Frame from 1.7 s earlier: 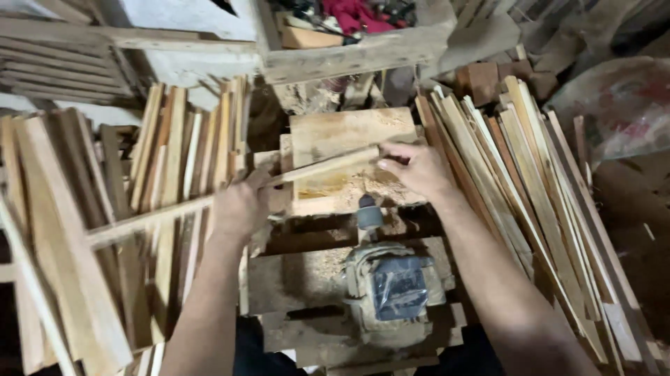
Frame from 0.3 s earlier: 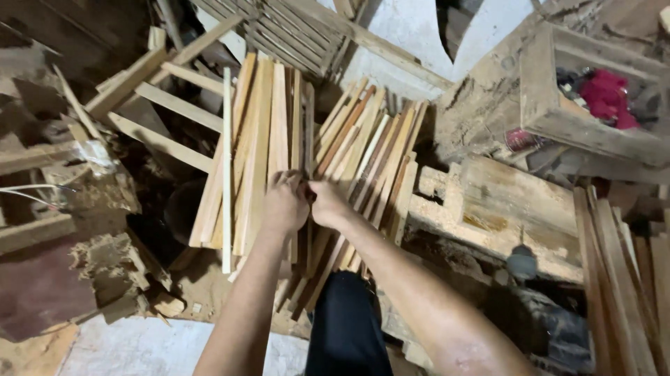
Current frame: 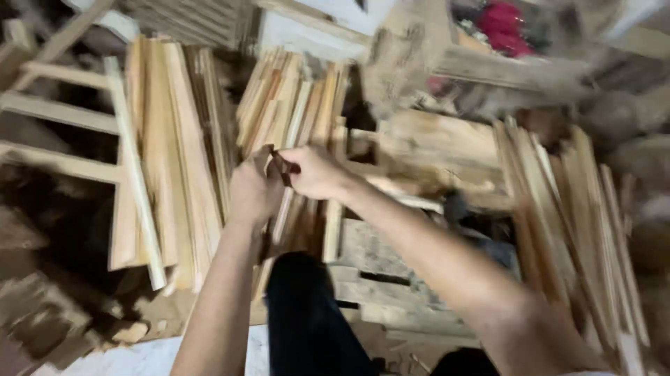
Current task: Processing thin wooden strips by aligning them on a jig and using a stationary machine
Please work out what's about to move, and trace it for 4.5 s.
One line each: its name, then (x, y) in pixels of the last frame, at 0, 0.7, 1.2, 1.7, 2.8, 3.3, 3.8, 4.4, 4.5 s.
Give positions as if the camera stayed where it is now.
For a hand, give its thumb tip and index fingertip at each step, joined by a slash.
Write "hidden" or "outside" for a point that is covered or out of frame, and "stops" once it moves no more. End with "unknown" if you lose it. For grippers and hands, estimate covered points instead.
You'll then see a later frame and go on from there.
tan wooden strip: hidden hidden (596, 241) (591, 245) (517, 194) (465, 162) (551, 74) (484, 177) (497, 181)
left hand: (276, 161)/(272, 148) (573, 249)/(572, 213) (595, 295)/(603, 272) (616, 291)/(614, 276) (526, 206)/(533, 187) (457, 175)/(454, 160) (554, 162)/(545, 153) (413, 164)/(411, 148) (406, 162)/(407, 152)
right hand: (281, 176)/(276, 172) (563, 240)/(563, 231) (604, 273)/(603, 273) (580, 277)/(579, 277) (552, 220)/(559, 201) (529, 154)/(516, 164) (594, 118)/(617, 85) (500, 188)/(495, 172) (497, 188)/(494, 169)

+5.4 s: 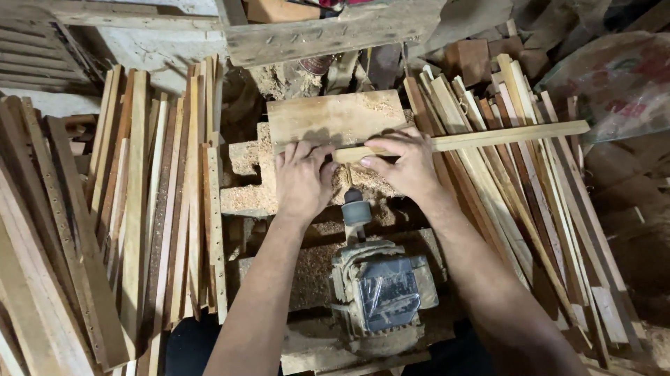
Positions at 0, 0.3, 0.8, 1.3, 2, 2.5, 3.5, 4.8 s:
tan wooden strip: (434, 145) (437, 144) (436, 146) (438, 148) (434, 147) (434, 149) (424, 147) (401, 148)
left hand: (333, 168)/(331, 152) (334, 167)/(332, 154) (332, 168)/(332, 156) (333, 170)/(332, 157) (326, 167)/(326, 156) (328, 171)/(328, 158) (326, 171)/(325, 158) (309, 168)/(309, 155)
right hand: (363, 162)/(366, 146) (365, 162)/(367, 147) (367, 164)/(371, 149) (365, 166)/(370, 151) (367, 163)/(374, 150) (368, 164)/(375, 152) (363, 164)/(370, 149) (386, 158)/(393, 143)

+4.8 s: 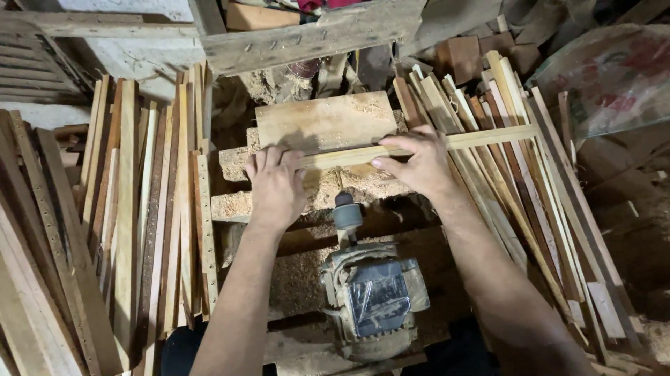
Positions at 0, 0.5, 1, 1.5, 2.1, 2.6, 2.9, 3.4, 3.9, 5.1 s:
tan wooden strip: (390, 150) (369, 154) (363, 156) (361, 157) (356, 158) (346, 158) (345, 160) (336, 157) (331, 160) (314, 164)
left hand: (299, 173)/(299, 160) (311, 173)/(307, 158) (318, 171)/(318, 158) (318, 171)/(316, 160) (320, 174)/(315, 161) (317, 174)/(311, 160) (317, 174)/(313, 161) (307, 171)/(303, 159) stops
right hand: (375, 160)/(382, 145) (375, 162)/(381, 147) (366, 166)/(373, 149) (364, 164)/(372, 150) (361, 166)/(370, 147) (357, 167)/(363, 150) (358, 168)/(364, 151) (358, 161)/(364, 147) (355, 168)/(361, 151) (354, 167)/(363, 149)

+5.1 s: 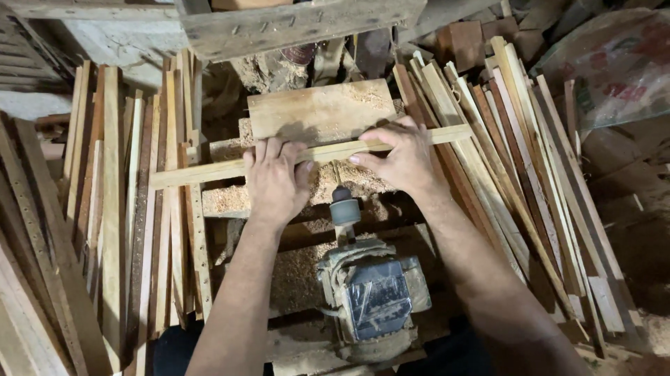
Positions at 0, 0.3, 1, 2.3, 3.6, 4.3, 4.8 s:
tan wooden strip: (311, 156) (312, 158) (299, 156) (280, 160) (204, 169) (199, 173) (189, 171)

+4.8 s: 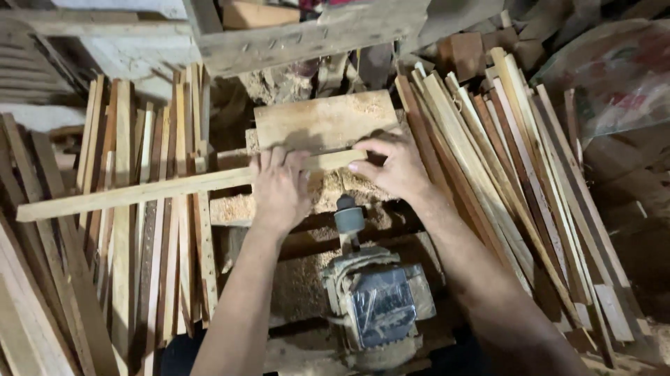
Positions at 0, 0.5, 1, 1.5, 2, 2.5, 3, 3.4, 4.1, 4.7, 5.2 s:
tan wooden strip: (195, 184) (187, 190) (176, 191) (172, 190) (172, 193) (172, 194) (193, 199) (188, 278) outside outside hidden
left hand: (308, 175)/(307, 162) (317, 177)/(312, 165) (313, 177)/(305, 163) (317, 177)/(310, 162) (316, 180)/(311, 166) (315, 182)/(311, 169) (240, 192)/(226, 198) (180, 231)/(175, 237) outside (52, 279)/(37, 258) (366, 198)/(369, 172)
right hand: (349, 170)/(353, 153) (347, 173)/(351, 155) (348, 168)/(350, 150) (344, 173)/(344, 156) (347, 176)/(346, 161) (348, 177)/(348, 162) (360, 161)/(359, 137) (241, 263)/(237, 238) outside (85, 294)/(55, 278) (362, 209)/(357, 200)

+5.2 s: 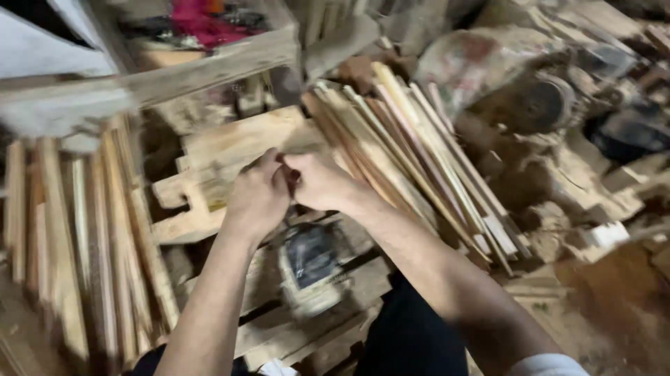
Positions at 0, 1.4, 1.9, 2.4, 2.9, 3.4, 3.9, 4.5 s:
thin cream wooden strip: hidden (415, 138) (356, 141) (317, 152) (354, 149) (402, 174) stops
left hand: (283, 170)/(284, 154) (432, 166)/(420, 162) (345, 134)/(333, 138) (271, 144)/(267, 140) (294, 145)/(294, 148) (425, 185)/(423, 168) (430, 193)/(418, 181) (429, 191)/(418, 180)
right hand: (286, 184)/(281, 179) (428, 163)/(429, 162) (387, 159)/(389, 145) (350, 168)/(351, 157) (370, 162)/(371, 155) (412, 164)/(414, 161) (428, 170)/(433, 173) (439, 160)/(436, 165)

